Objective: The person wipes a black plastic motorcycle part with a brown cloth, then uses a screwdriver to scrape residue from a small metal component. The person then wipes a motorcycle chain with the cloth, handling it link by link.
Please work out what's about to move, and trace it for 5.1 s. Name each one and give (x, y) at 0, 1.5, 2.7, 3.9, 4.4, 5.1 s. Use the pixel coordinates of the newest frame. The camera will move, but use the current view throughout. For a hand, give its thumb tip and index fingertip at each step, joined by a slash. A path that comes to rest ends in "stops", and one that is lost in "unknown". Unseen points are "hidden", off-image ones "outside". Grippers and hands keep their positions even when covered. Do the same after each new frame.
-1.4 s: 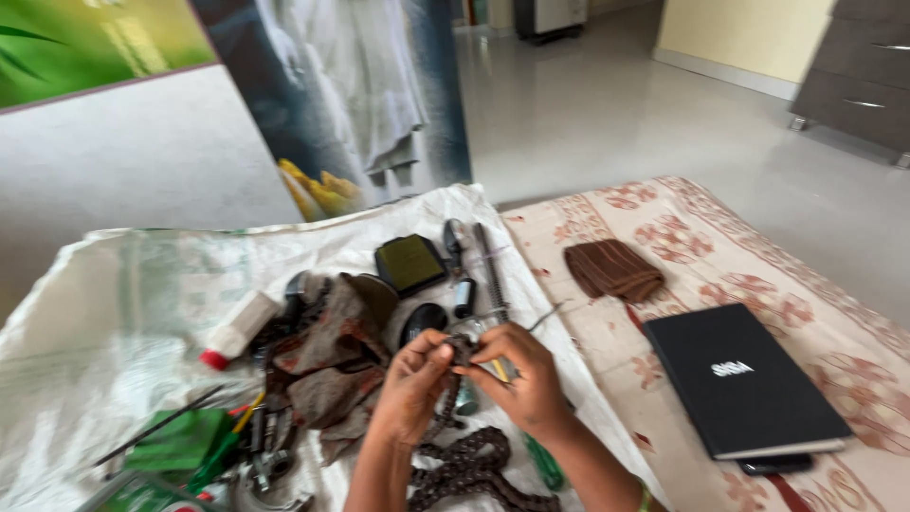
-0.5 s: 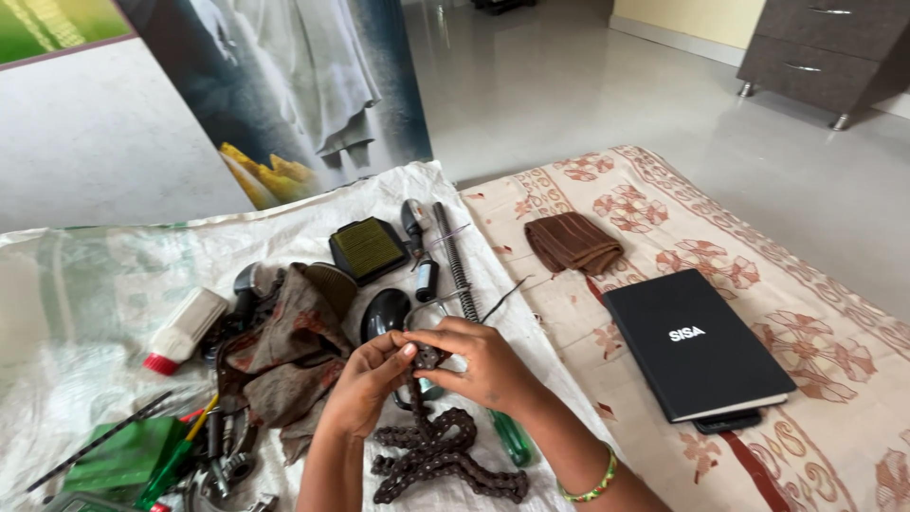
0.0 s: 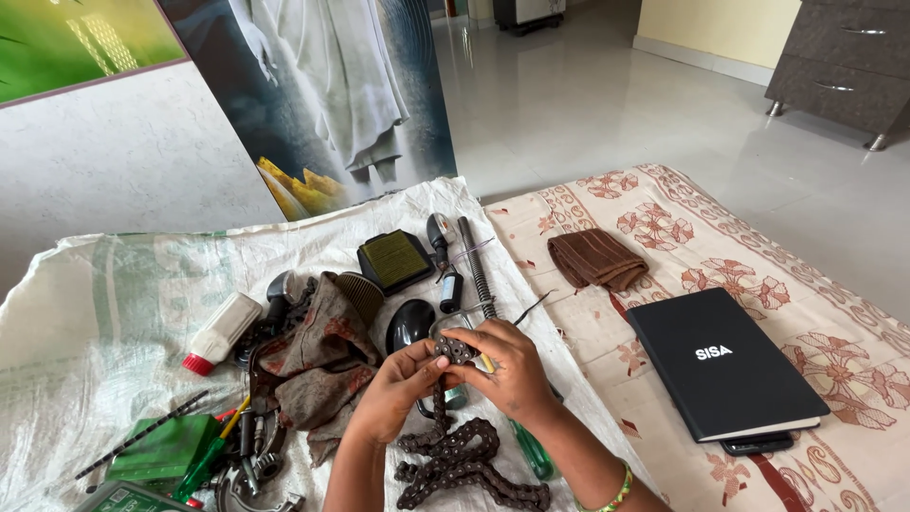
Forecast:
left hand: (444, 359)/(453, 354) (452, 368)/(453, 355) (432, 358)/(441, 362) (435, 372)/(443, 362) stops
right hand: (449, 370)/(446, 331) (450, 381)/(474, 351) (439, 398)/(442, 352) (441, 385)/(443, 334) (444, 377)/(452, 330) (441, 380)/(450, 338)

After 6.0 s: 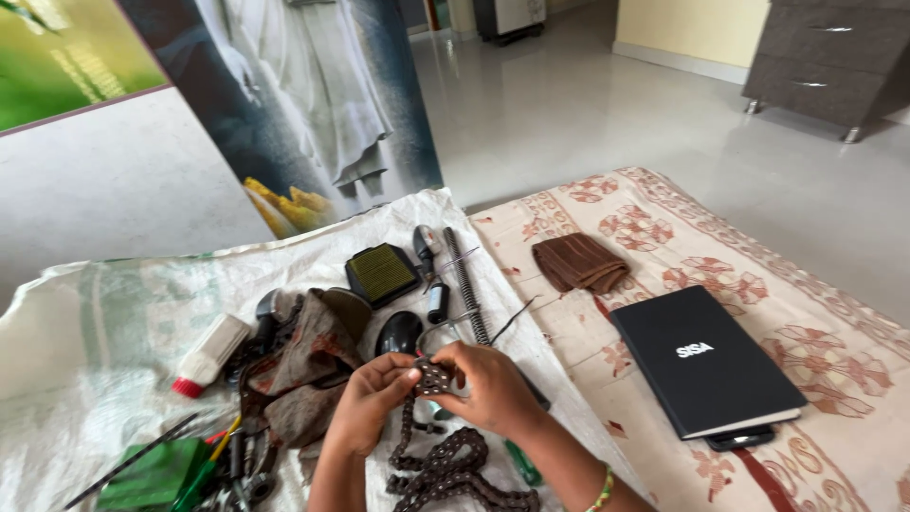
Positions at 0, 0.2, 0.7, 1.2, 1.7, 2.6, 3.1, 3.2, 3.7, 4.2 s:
left hand: (413, 374)/(418, 367) (421, 383)/(421, 370) (421, 382)/(424, 368) (423, 385)/(425, 368) (426, 387)/(422, 362) (413, 391)/(413, 370) (428, 391)/(428, 371) (427, 393)/(426, 371) (424, 386)/(422, 365) (418, 388)/(414, 373)
right hand: (426, 398)/(434, 359) (429, 409)/(407, 364) (425, 419)/(414, 362) (427, 406)/(445, 364) (433, 406)/(429, 355) (429, 414)/(415, 365) (437, 385)/(457, 346) (439, 388)/(460, 348) (436, 387)/(458, 349) (438, 389)/(461, 359)

